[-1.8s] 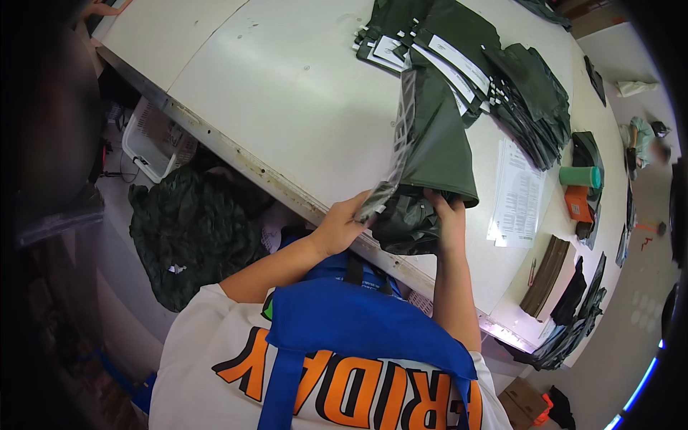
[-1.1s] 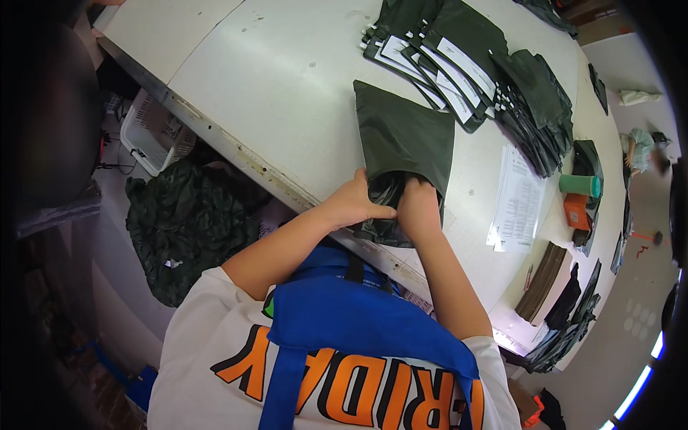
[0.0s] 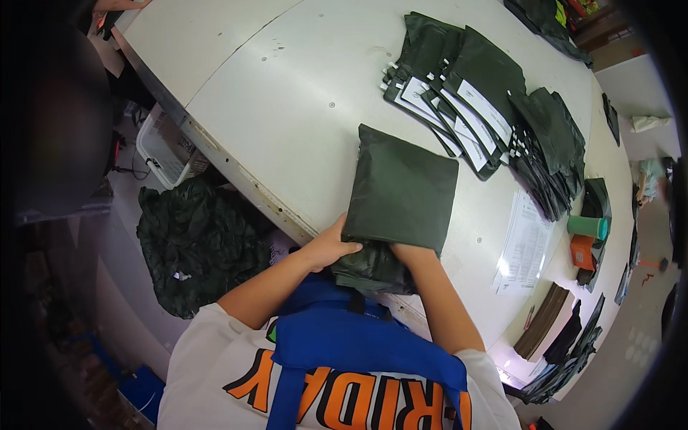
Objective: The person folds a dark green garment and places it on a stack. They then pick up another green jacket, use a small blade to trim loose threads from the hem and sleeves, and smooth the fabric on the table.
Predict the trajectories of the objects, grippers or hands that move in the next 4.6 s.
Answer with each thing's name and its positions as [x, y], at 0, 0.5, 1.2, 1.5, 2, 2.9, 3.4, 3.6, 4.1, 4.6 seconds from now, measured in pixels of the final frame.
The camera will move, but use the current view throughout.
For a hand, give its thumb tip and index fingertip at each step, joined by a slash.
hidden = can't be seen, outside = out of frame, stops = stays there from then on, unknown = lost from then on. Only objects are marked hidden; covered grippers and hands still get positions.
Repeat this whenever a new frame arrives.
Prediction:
dark green packaging pouch with printed front: [401, 191] [401, 214] [437, 268] [414, 293] [426, 300] stops
folded dark green garment: [374, 267] [389, 288] [390, 234] [391, 243] [404, 261] [398, 262] [399, 263] [398, 261] [399, 261] [415, 264]
left hand: [361, 248]/[361, 214] [357, 289]/[361, 234] [387, 213]/[377, 199] [391, 224]/[378, 216] [398, 231]/[396, 225] [390, 200]/[388, 200] [409, 214]/[407, 214] [406, 211]/[404, 210] [408, 224]/[401, 217] [415, 265]/[414, 243]
right hand: [384, 220]/[398, 197] [442, 258]/[458, 249] [397, 308]/[392, 308] [416, 218]/[429, 198] [432, 245]/[438, 220] [439, 253]/[446, 231] [440, 254]/[448, 233] [439, 254]/[447, 233] [441, 252]/[446, 227] [445, 255]/[450, 230]

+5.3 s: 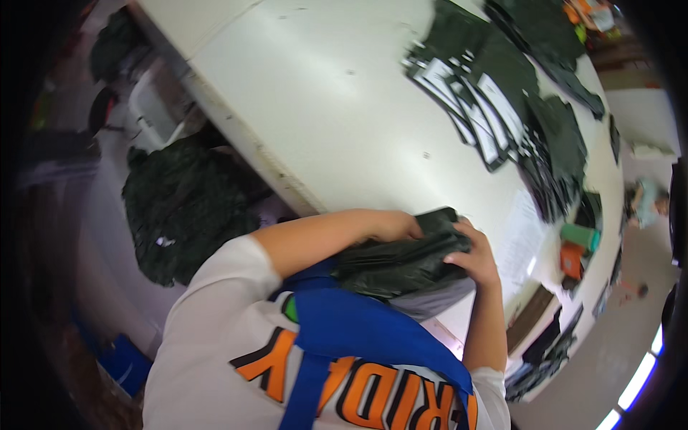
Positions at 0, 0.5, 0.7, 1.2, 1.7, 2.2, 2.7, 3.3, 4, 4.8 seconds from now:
dark green packaging pouch with printed front: [428, 297] [439, 288] [439, 287] [427, 287] [425, 271] [418, 259] [450, 255] [444, 248] [444, 242] [442, 233]
folded dark green garment: [403, 261] [416, 256] [417, 255] [404, 260] [410, 258] [395, 247] [424, 230] [414, 239] [427, 226] [427, 205]
left hand: [416, 246]/[414, 247] [416, 237]/[414, 231] [423, 233]/[417, 225] [424, 214]/[427, 208] [422, 228]/[420, 225] [374, 220]/[374, 212] [405, 223]/[408, 219] [396, 234]/[390, 233] [393, 241]/[379, 246] [408, 185]/[403, 175]
right hand: [443, 262]/[446, 232] [470, 250]/[461, 220] [462, 233]/[459, 219] [431, 240]/[444, 235] [439, 228]/[457, 218] [446, 233]/[451, 227] [396, 258]/[417, 241] [403, 255]/[408, 237] [393, 245]/[398, 233] [377, 238]/[416, 192]

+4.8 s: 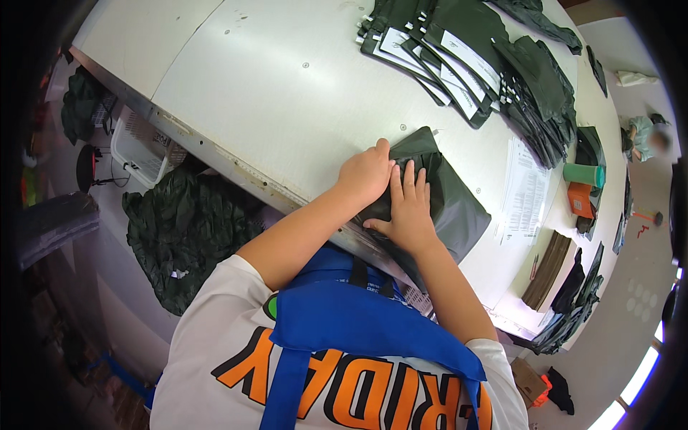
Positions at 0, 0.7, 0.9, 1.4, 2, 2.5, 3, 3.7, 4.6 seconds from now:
dark green packaging pouch with printed front: [435, 202] [426, 206] [434, 211] [425, 216] [426, 214] [416, 214] [423, 214] [424, 208] [430, 194]
folded dark green garment: [414, 177] [417, 192] hidden hidden hidden hidden hidden hidden hidden
left hand: [389, 162]/[382, 154] [401, 170]/[397, 164] [423, 211]/[420, 207] [413, 202]/[414, 197] [412, 201]/[411, 193] [411, 193]/[409, 186] [415, 194]/[412, 185] [414, 190]/[408, 179] [373, 228]/[391, 190]
right hand: [372, 223]/[399, 167] [408, 213]/[434, 199] [408, 212]/[421, 205] [416, 224]/[424, 212] [403, 233]/[409, 227] [367, 242]/[369, 240] [360, 241]/[360, 236] [387, 231]/[389, 228] [454, 144]/[458, 144]

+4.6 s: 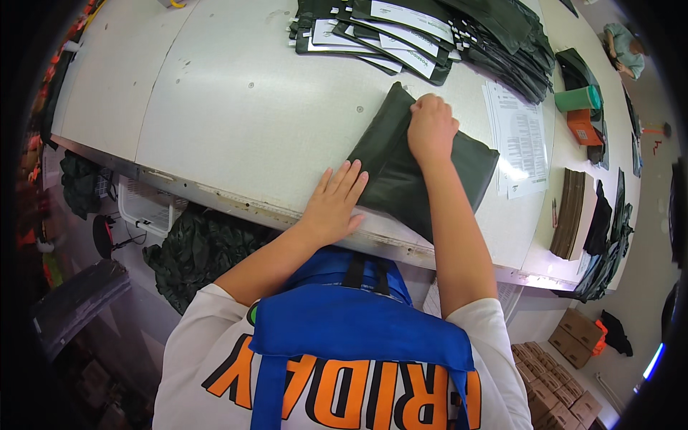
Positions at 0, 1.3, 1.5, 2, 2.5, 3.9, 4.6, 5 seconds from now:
dark green packaging pouch with printed front: [419, 167] [446, 202] [487, 323] [510, 314] hidden hidden hidden hidden
bundle of dark green jackets: [204, 256] [204, 256] [204, 256] [204, 256] [204, 256] [190, 299] [197, 296] [202, 288]
left hand: [362, 217]/[365, 175] [471, 223]/[471, 196] [468, 367]/[500, 338] [437, 294]/[449, 277] [288, 287]/[277, 278] [225, 278]/[216, 285] [199, 276]/[202, 279] [211, 278]/[218, 278]
right hand: [416, 108]/[421, 106] [436, 253]/[505, 232] [493, 352]/[510, 347] [508, 360]/[507, 363] [417, 287]/[417, 277] [303, 248]/[305, 243] [215, 247]/[210, 225] [212, 199]/[199, 192]

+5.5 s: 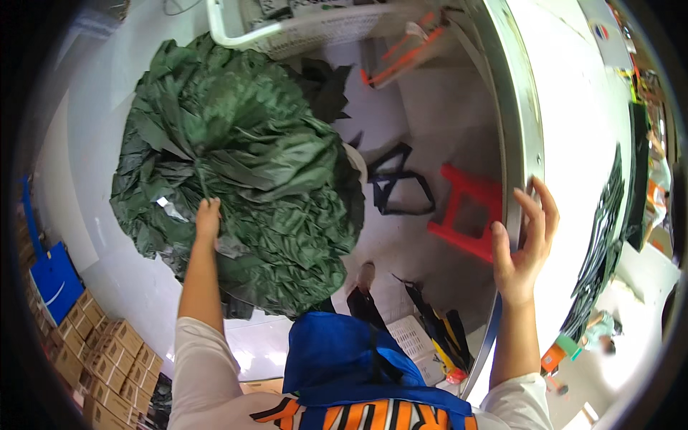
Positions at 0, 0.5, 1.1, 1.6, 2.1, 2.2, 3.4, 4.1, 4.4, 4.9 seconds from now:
small red thread snips: [489, 389] [489, 389] [489, 389] hidden hidden hidden [231, 296] [213, 280] [193, 284] [212, 273]
bundle of dark green jackets: [237, 177] [275, 216] [275, 216] [233, 262] [254, 298] [251, 295] [185, 286] [191, 287] [206, 276] [208, 277]
white plastic chair: [356, 167] [356, 167] hidden hidden [296, 309] [293, 320] hidden hidden hidden hidden
left hand: [216, 198]/[215, 206] [357, 217]/[371, 191] [324, 180]/[319, 166] [281, 221]/[276, 218] [300, 336]/[301, 332] [298, 345]/[298, 338] [209, 264]/[204, 254] [177, 242]/[176, 230] [220, 273]/[216, 271] [211, 275]/[208, 274]
right hand: [503, 225]/[518, 195] [537, 321]/[546, 315] [535, 326]/[545, 321] [505, 373]/[513, 373] [504, 370]/[508, 367] [506, 375]/[509, 372] [261, 279]/[263, 266] [226, 266]/[230, 266] [197, 283]/[203, 280] [213, 271]/[217, 280]

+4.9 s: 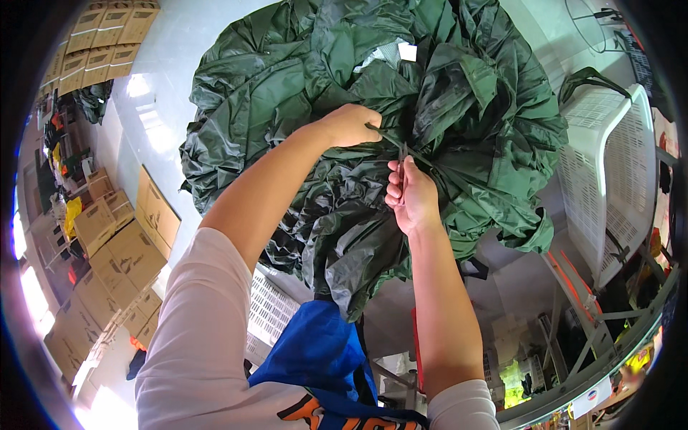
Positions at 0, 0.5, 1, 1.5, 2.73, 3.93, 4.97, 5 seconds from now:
small red thread snips: [405, 157] [392, 154] [426, 259] [447, 351] hidden outside hidden hidden
bundle of dark green jackets: [376, 140] [378, 141] [396, 141] stops
loose dark green jacket: hidden hidden hidden [374, 317] hidden outside outside outside
left hand: [375, 141]/[368, 132] [376, 147]/[368, 147] [392, 193]/[387, 140] [355, 324]/[368, 281] unknown
right hand: [408, 157]/[393, 166] [393, 149]/[383, 160] [431, 200]/[419, 198] [443, 366]/[438, 364] outside outside outside outside

